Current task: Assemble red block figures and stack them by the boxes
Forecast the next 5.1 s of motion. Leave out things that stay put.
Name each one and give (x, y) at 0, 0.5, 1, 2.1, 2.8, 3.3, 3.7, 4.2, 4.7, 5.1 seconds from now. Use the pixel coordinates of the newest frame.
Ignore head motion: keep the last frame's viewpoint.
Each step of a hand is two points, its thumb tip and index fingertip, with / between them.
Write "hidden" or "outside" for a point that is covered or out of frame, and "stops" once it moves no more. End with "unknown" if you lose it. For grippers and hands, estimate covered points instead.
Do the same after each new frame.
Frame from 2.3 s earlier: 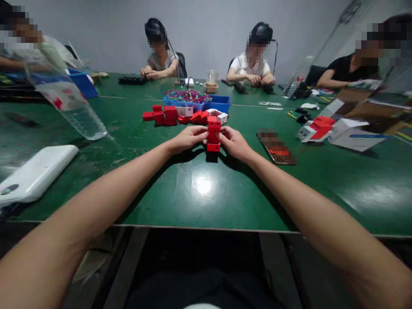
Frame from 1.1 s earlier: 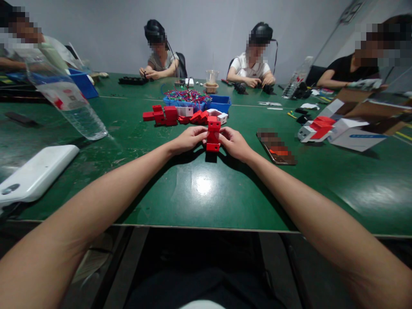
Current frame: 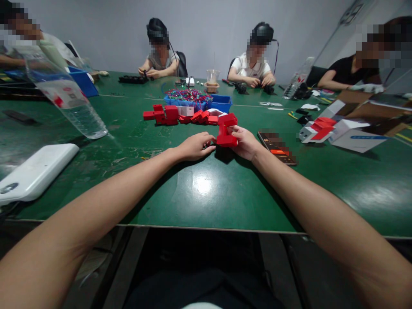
red C-shaped block assembly: (227, 131) (224, 132) (221, 133) (220, 136) (220, 136) (220, 136) (219, 137) (219, 138) (216, 136) (216, 136)
flat red block: (171, 113) (171, 113) (171, 113) (171, 113) (171, 113) (173, 115) (177, 121) (200, 136) (206, 136) (213, 139)
left hand: (214, 149)/(214, 147) (214, 148)/(213, 147) (215, 150)/(217, 141) (201, 136)/(192, 130) (177, 125)/(170, 105) (174, 120)/(172, 110) (179, 126)/(178, 119) (202, 142)/(202, 135) (207, 150)/(210, 124) (220, 158)/(221, 119)
right hand: (226, 137)/(225, 128) (228, 137)/(224, 123) (224, 128)/(226, 125) (223, 134)/(223, 130) (222, 135)/(221, 129) (220, 135)/(221, 130) (220, 134)/(220, 130) (219, 135)/(219, 130) stops

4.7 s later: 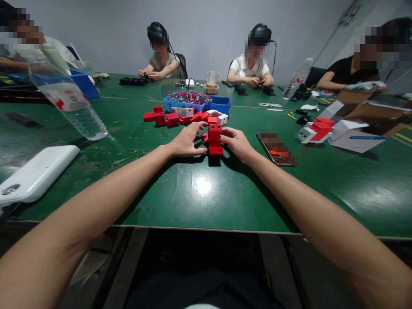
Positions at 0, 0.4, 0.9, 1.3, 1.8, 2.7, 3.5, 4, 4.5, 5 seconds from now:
red C-shaped block assembly: (215, 137) (215, 138) (208, 130) (201, 126) (207, 129) (208, 131) (208, 133) (204, 132) stops
flat red block: (205, 137) (212, 141) (220, 145) (217, 143) (218, 143) (221, 143) (218, 142) (222, 140) (224, 136) (221, 137)
left hand: (207, 151)/(209, 125) (219, 159)/(219, 120) (218, 142)/(210, 121) (190, 110)/(210, 121) unknown
right hand: (216, 137)/(215, 133) (216, 137)/(215, 132) (217, 130)/(215, 130) (215, 131)/(214, 132) (209, 140)/(210, 130) (209, 151)/(208, 130) (211, 151)/(208, 138) (212, 147)/(215, 140) (229, 120)/(221, 134) (214, 137)/(219, 131)

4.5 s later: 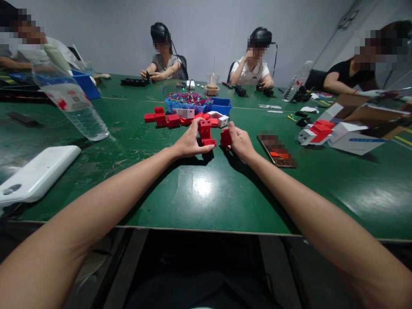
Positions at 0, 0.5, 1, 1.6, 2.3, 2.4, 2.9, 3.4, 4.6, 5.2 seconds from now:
right hand: (230, 122)/(222, 135) (216, 138)/(220, 132) (217, 144)/(218, 130) (217, 141)/(219, 134) (219, 143)/(218, 136) (219, 142)/(218, 135) (220, 141)/(221, 134) (225, 139)/(226, 130) (231, 142)/(228, 130) (222, 141)/(227, 128)

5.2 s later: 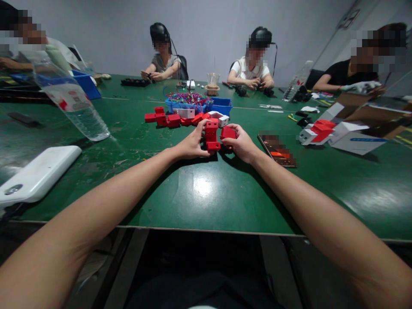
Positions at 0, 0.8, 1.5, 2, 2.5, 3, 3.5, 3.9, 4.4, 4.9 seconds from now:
right hand: (222, 141)/(227, 128) (219, 141)/(225, 129) (218, 136)/(221, 131) (224, 127)/(224, 134) (217, 136)/(224, 135) (219, 140)/(225, 133) (223, 144)/(222, 135) (222, 144)/(222, 134) (224, 143)/(225, 130) (226, 135)/(228, 129)

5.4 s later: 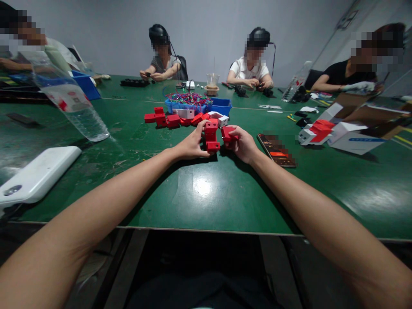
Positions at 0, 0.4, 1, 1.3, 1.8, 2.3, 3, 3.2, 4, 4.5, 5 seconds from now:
right hand: (230, 135)/(228, 128) (222, 142)/(227, 128) (220, 134)/(221, 130) (220, 145)/(225, 130) (220, 137)/(222, 130) (231, 120)/(225, 130) (225, 121)/(223, 136) (227, 122)/(222, 132) (229, 123)/(226, 130) (221, 135)/(228, 128) (223, 141)/(227, 130)

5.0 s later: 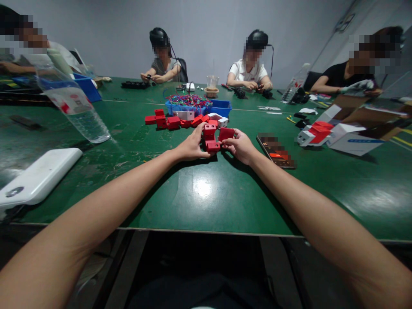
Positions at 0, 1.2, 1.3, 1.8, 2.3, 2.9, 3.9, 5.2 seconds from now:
right hand: (223, 143)/(227, 132) (230, 130)/(226, 130) (228, 130)/(226, 131) (235, 125)/(229, 133) (232, 126)/(225, 129) (224, 137)/(226, 128) (218, 140)/(222, 133) (235, 122)/(229, 133)

